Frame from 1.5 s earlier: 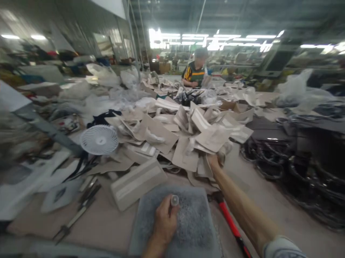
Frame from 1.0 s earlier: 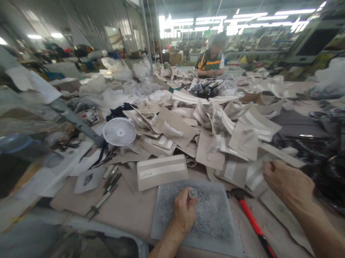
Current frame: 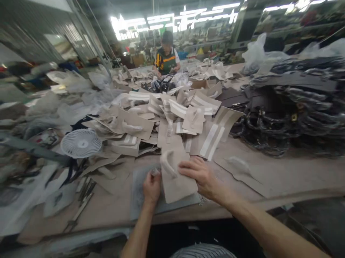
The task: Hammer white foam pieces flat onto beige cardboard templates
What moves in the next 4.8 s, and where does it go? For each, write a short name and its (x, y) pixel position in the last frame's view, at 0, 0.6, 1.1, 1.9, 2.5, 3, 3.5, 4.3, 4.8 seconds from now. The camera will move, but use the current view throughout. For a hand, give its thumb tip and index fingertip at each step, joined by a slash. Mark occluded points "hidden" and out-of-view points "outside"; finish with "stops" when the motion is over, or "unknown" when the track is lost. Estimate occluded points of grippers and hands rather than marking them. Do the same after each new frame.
metal punch tool: (155, 173) (166, 163) (166, 166) (170, 165) (170, 165) stops
red and black claw hammer: (211, 179) (211, 179) (211, 179) (214, 184) (214, 191) (205, 170) (199, 171) (201, 173) (201, 176)
beige panel with wrapped handle: (177, 174) (179, 190) (181, 191) (182, 194) stops
left hand: (158, 172)/(158, 171) (169, 164)/(169, 162) (170, 167)/(169, 165) (173, 167)/(174, 164) (174, 166)/(174, 165) (174, 169)/(176, 168) stops
right hand: (183, 177)/(175, 174) (191, 200)/(180, 201) (174, 198)/(176, 179) (214, 185)/(215, 179) (203, 181)/(205, 183) (200, 171)/(203, 176) (200, 167)/(203, 172) (197, 174)/(201, 178) (198, 172)/(201, 177)

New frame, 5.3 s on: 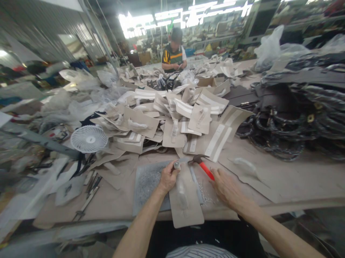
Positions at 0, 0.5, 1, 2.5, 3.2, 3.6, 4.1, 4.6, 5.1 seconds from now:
metal punch tool: (176, 166) (162, 153) (167, 161) (177, 165) (178, 168) (178, 168) (163, 165) (166, 164) (162, 164)
red and black claw hammer: (217, 181) (218, 184) (218, 184) (217, 186) (206, 180) (222, 183) (225, 186) stops
beige panel with wrapped handle: (185, 194) (180, 189) (184, 195) (186, 197) (186, 197) (186, 197) (180, 193) hidden hidden
beige panel with wrapped handle: (174, 133) (174, 133) (174, 133) (174, 133) (174, 133) (174, 133) (174, 133) (174, 133) (175, 143)
left hand: (178, 169)/(179, 162) (168, 155)/(164, 152) (173, 164)/(172, 160) (179, 169)/(181, 166) (180, 170)/(182, 167) (180, 171)/(182, 168) (168, 164)/(167, 164) (169, 166)/(171, 165) (167, 165)/(166, 163)
right hand: (210, 178)/(208, 174) (182, 186)/(180, 184) (181, 181)/(185, 170) (209, 177)/(212, 184) (207, 174)/(210, 180) (217, 180)/(218, 179) (193, 173)/(186, 171) (163, 145)/(164, 138) (175, 133)/(173, 127)

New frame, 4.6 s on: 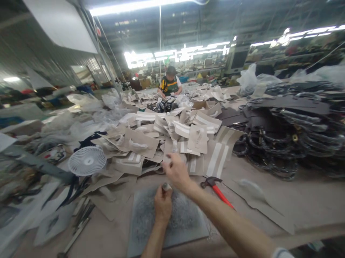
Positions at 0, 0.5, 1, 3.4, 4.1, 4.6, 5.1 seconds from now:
metal punch tool: (166, 187) (161, 187) (168, 182) (173, 185) (170, 185) (172, 188) (174, 190)
red and black claw hammer: (225, 200) (225, 200) (225, 200) (225, 200) (225, 200) (227, 214) (227, 222)
beige panel with wrapped handle: (174, 151) (175, 163) (186, 216) (187, 218) (187, 227) stops
left hand: (169, 189)/(171, 187) (167, 187)/(166, 186) (173, 184)/(172, 181) (179, 187)/(176, 182) (174, 188)/(174, 185) (176, 191)/(176, 188) (177, 194)/(177, 189)
right hand: (163, 166)/(164, 159) (174, 153)/(172, 147) (182, 210)/(180, 202) (186, 214)/(175, 209) (178, 214)/(181, 198) (205, 205)/(208, 196) (214, 209)/(218, 212)

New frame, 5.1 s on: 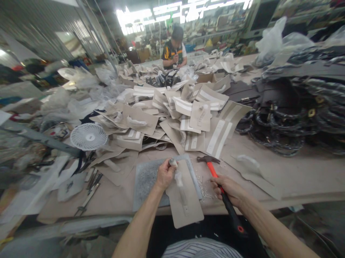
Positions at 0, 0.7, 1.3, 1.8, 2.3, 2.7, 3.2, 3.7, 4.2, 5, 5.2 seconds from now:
metal punch tool: (173, 163) (175, 164) (175, 164) (163, 161) (165, 160) (158, 161) (172, 156) (172, 157) (175, 159) stops
red and black claw hammer: (221, 190) (228, 137) (221, 177) (230, 183) (230, 183) (230, 183) (230, 183) (226, 180) (209, 166) (209, 170) (219, 175)
beige panel with wrapped handle: (184, 193) (184, 193) (184, 193) (181, 172) hidden hidden hidden hidden hidden hidden hidden
beige panel with wrapped handle: (173, 135) (173, 135) (173, 135) (173, 135) (173, 135) (178, 153) (182, 186) stops
left hand: (176, 166)/(177, 163) (177, 167)/(179, 166) (177, 168)/(179, 165) (166, 161)/(165, 161) (168, 161)/(167, 160) (162, 161)/(161, 159) (176, 158)/(174, 155) (177, 159)/(176, 156) (177, 162)/(179, 159) stops
right hand: (211, 179)/(213, 182) (208, 147)/(209, 155) (203, 174)/(204, 169) (190, 157)/(182, 158) unknown

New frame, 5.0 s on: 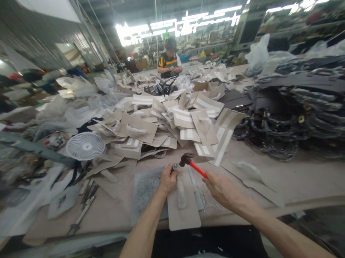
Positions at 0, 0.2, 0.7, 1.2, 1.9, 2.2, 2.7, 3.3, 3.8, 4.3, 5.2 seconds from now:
metal punch tool: (176, 167) (176, 168) (149, 153) (171, 168) (173, 168) (174, 170) (176, 171) (176, 172) (165, 167) (164, 169) (153, 169)
red and black claw hammer: (209, 178) (219, 183) (225, 191) (225, 191) (222, 188) (222, 197) (206, 161) (219, 185) (226, 191) stops
beige panel with wrapped handle: (183, 197) (183, 197) (179, 195) (186, 202) (186, 201) (186, 201) (186, 201) (186, 201) (187, 204) hidden hidden
beige panel with wrapped handle: (204, 127) (204, 127) (204, 127) (204, 127) (204, 127) (204, 127) (204, 127) (204, 127) (204, 127) (204, 127) (185, 188)
left hand: (177, 171)/(179, 167) (178, 171)/(179, 167) (156, 155)/(152, 153) (175, 170)/(173, 167) (177, 171)/(177, 168) (178, 172)/(178, 169) (178, 174)/(180, 172) (179, 175)/(180, 172) (167, 167)/(166, 166) (169, 168)/(169, 167) (159, 167)/(156, 166)
right hand: (206, 180)/(207, 183) (213, 182)/(211, 178) (184, 187)/(181, 187) (176, 187)/(179, 181) (219, 185)/(221, 185) (210, 183)/(213, 186) (200, 162)/(204, 167) (212, 181)/(214, 183) (188, 174)/(185, 168) (173, 163)/(169, 156) (184, 179)/(182, 168)

